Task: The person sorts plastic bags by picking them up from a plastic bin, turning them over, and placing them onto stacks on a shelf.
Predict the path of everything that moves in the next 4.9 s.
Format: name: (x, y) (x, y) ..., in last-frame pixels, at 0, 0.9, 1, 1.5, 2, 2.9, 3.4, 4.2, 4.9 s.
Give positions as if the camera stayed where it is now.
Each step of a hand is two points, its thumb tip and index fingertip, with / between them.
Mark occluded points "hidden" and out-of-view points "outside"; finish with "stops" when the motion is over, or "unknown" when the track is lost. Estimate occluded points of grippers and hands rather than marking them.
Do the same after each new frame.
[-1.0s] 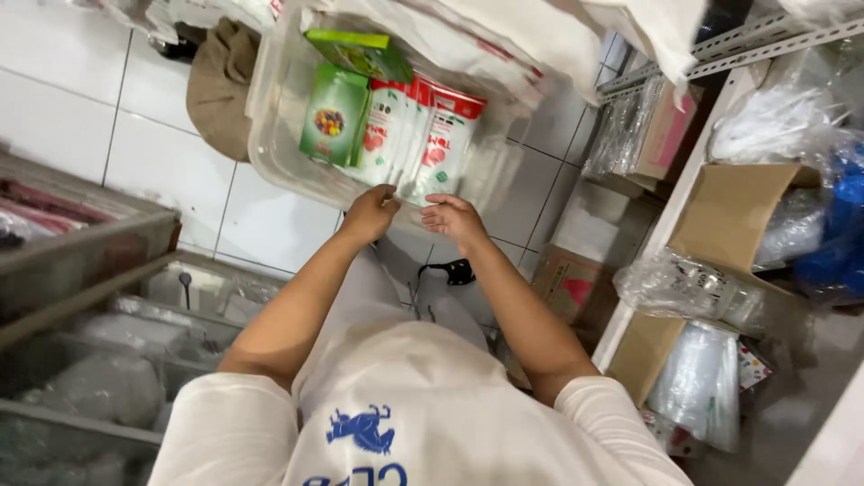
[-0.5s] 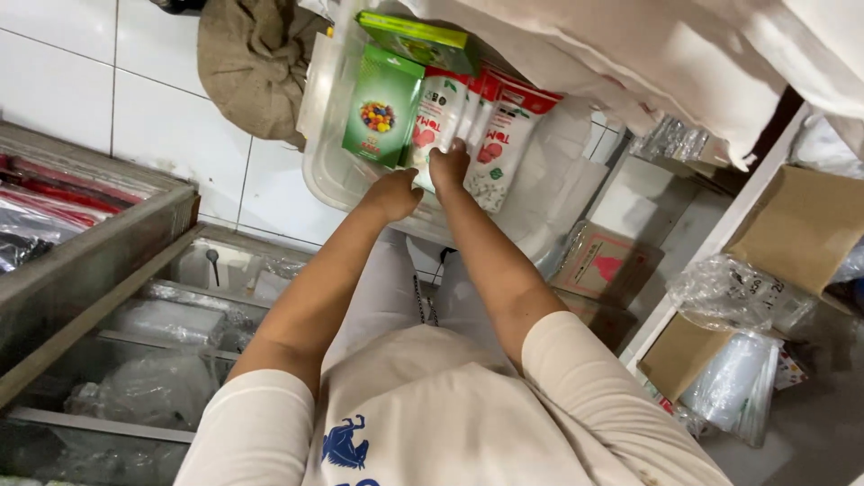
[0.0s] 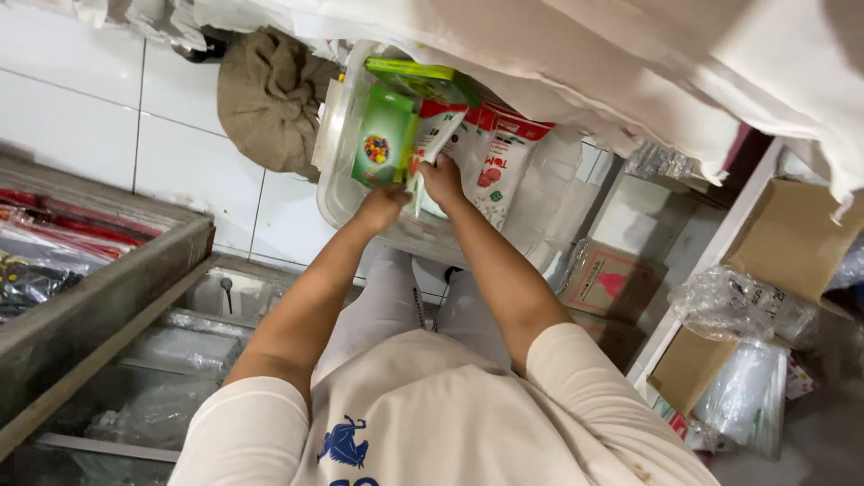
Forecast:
red and white TOMAT plastic bag pack: (436, 153) outside outside outside outside outside outside outside outside
left hand: (408, 196)/(404, 188) (539, 398)/(617, 403) (586, 428)/(685, 459) outside outside outside outside unknown
right hand: (420, 161)/(422, 156) (665, 459)/(676, 453) (654, 460)/(666, 464) outside outside outside outside outside outside

